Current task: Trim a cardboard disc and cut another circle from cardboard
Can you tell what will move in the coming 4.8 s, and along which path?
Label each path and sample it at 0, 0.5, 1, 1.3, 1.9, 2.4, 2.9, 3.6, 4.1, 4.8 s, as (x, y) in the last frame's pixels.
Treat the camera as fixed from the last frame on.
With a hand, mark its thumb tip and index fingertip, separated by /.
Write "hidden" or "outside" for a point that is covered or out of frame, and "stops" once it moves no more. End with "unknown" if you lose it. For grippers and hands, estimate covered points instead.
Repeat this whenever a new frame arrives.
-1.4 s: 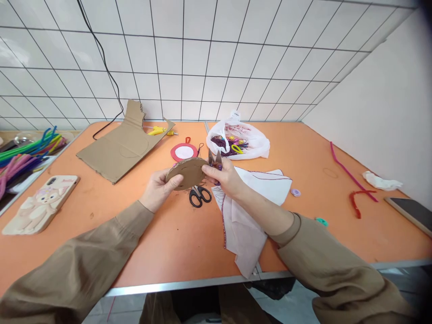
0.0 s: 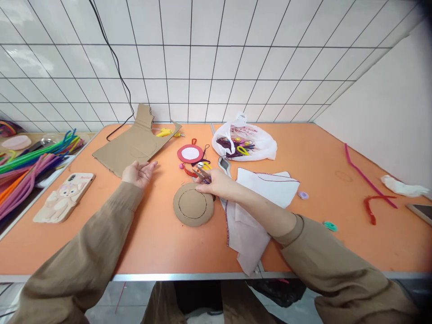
round cardboard disc: (193, 204) (184, 218) stops
large irregular cardboard sheet: (133, 147) (133, 147) (135, 147) (156, 126) (151, 121) (177, 131) (179, 137) (171, 134) (178, 140) (168, 169)
purple-handled snips: (201, 176) (200, 185) (209, 178) (208, 182) (210, 171) (234, 164) (238, 155) (203, 171) (203, 173) (210, 180)
left hand: (139, 163)/(149, 162) (142, 158)/(152, 154) (147, 153)/(153, 148) (168, 160)/(176, 156) (171, 162)/(180, 159) (185, 168)/(191, 167) (160, 157)/(161, 151) (156, 158)/(153, 146) (161, 162)/(158, 151) (170, 189)/(170, 180)
right hand: (195, 191)/(197, 186) (195, 196)/(194, 193) (202, 158)/(195, 176) (203, 162)/(197, 171) (203, 169)/(199, 174) (215, 157)/(227, 169) (220, 147)/(234, 160) (203, 167)/(200, 178) (202, 171)/(204, 181) (201, 166)/(204, 179)

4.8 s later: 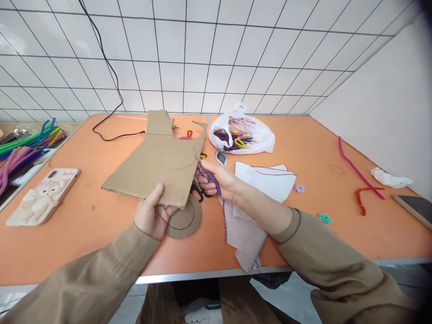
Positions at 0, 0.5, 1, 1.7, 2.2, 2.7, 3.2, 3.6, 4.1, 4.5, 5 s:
large irregular cardboard sheet: (161, 164) (157, 182) (159, 184) (161, 186) (158, 188) (156, 191) (151, 190) (149, 188) (150, 190) (150, 189) (153, 192)
purple-handled snips: (208, 175) (206, 179) (205, 183) (213, 158) (216, 160) stops
black-handled scissors: (198, 190) (198, 190) (198, 190) (198, 190) (196, 186) (196, 189) (195, 177) (184, 174) (194, 173) (184, 180) (179, 191)
left hand: (165, 184)/(164, 174) (209, 239)/(212, 245) unknown
right hand: (198, 159)/(200, 174) (193, 163)/(199, 177) (191, 165)/(200, 178) (213, 159)/(213, 155) (195, 192)/(199, 185) (202, 191)/(199, 186) (204, 186)/(195, 172) (203, 182)/(187, 170) (207, 171)/(198, 169) (198, 175)/(191, 180) (197, 190)/(187, 192)

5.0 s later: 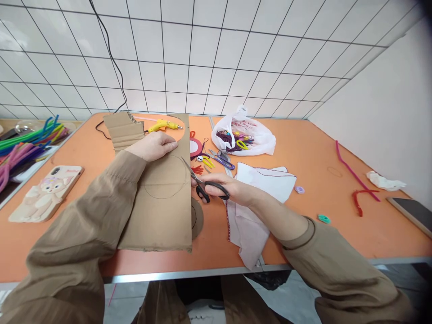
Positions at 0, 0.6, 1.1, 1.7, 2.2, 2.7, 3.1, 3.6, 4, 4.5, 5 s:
left hand: (178, 144)/(166, 152) (177, 146)/(166, 153) (177, 145)/(164, 151) (176, 145)/(163, 151) (178, 145)/(163, 150) (181, 147)/(167, 150) (179, 145)/(165, 149) (180, 146)/(165, 150) (185, 150)/(173, 157) stops
right hand: (204, 188)/(192, 191) (198, 190)/(191, 191) (202, 186)/(192, 191) (196, 191)/(190, 191) (197, 199)/(187, 194) (195, 194)/(196, 194) (192, 197)/(198, 195) (193, 195)/(199, 196) (203, 193)/(204, 199) (195, 196)/(200, 197) (193, 195)/(200, 199)

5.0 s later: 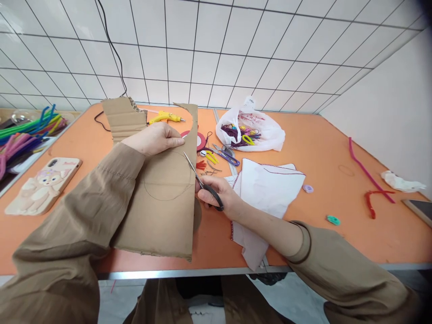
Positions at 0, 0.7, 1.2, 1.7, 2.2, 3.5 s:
left hand: (185, 141)/(168, 145) (187, 143)/(170, 146) (187, 143)/(170, 147) (188, 145)/(173, 150) stops
right hand: (195, 192)/(201, 195) (197, 191)/(203, 196) (194, 194)/(202, 197) (201, 192)/(208, 197) (199, 193)/(205, 198) (206, 190)/(201, 197)

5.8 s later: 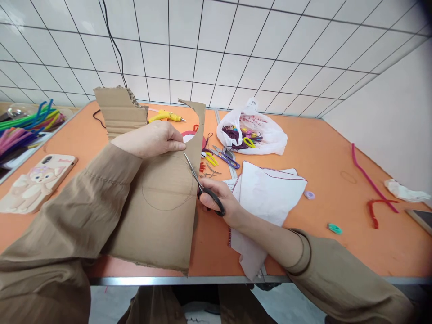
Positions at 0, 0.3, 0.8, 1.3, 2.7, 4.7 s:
left hand: (185, 146)/(168, 149) (186, 148)/(171, 152) (185, 149)/(170, 152) (187, 152)/(173, 157) (185, 155)/(176, 159) (184, 139)/(194, 132)
right hand: (198, 195)/(205, 200) (201, 194)/(206, 200) (198, 197)/(209, 201) (201, 193)/(205, 201) (207, 195)/(210, 203) (205, 192)/(207, 196)

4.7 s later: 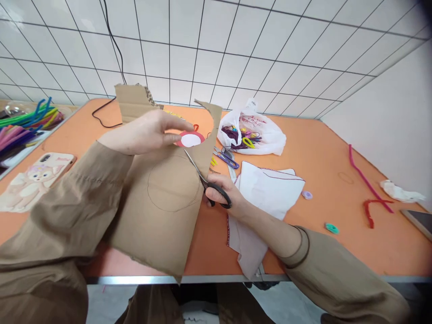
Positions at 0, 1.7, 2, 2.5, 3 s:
large irregular cardboard sheet: (164, 189) hidden (157, 164) (142, 148) (141, 154)
black-handled scissors: (206, 184) (207, 179) (204, 179) (209, 177) (215, 168)
right hand: (204, 191)/(206, 195) (206, 180)/(199, 194) (203, 180)/(197, 192) (209, 183)/(200, 181) (209, 173)/(206, 164)

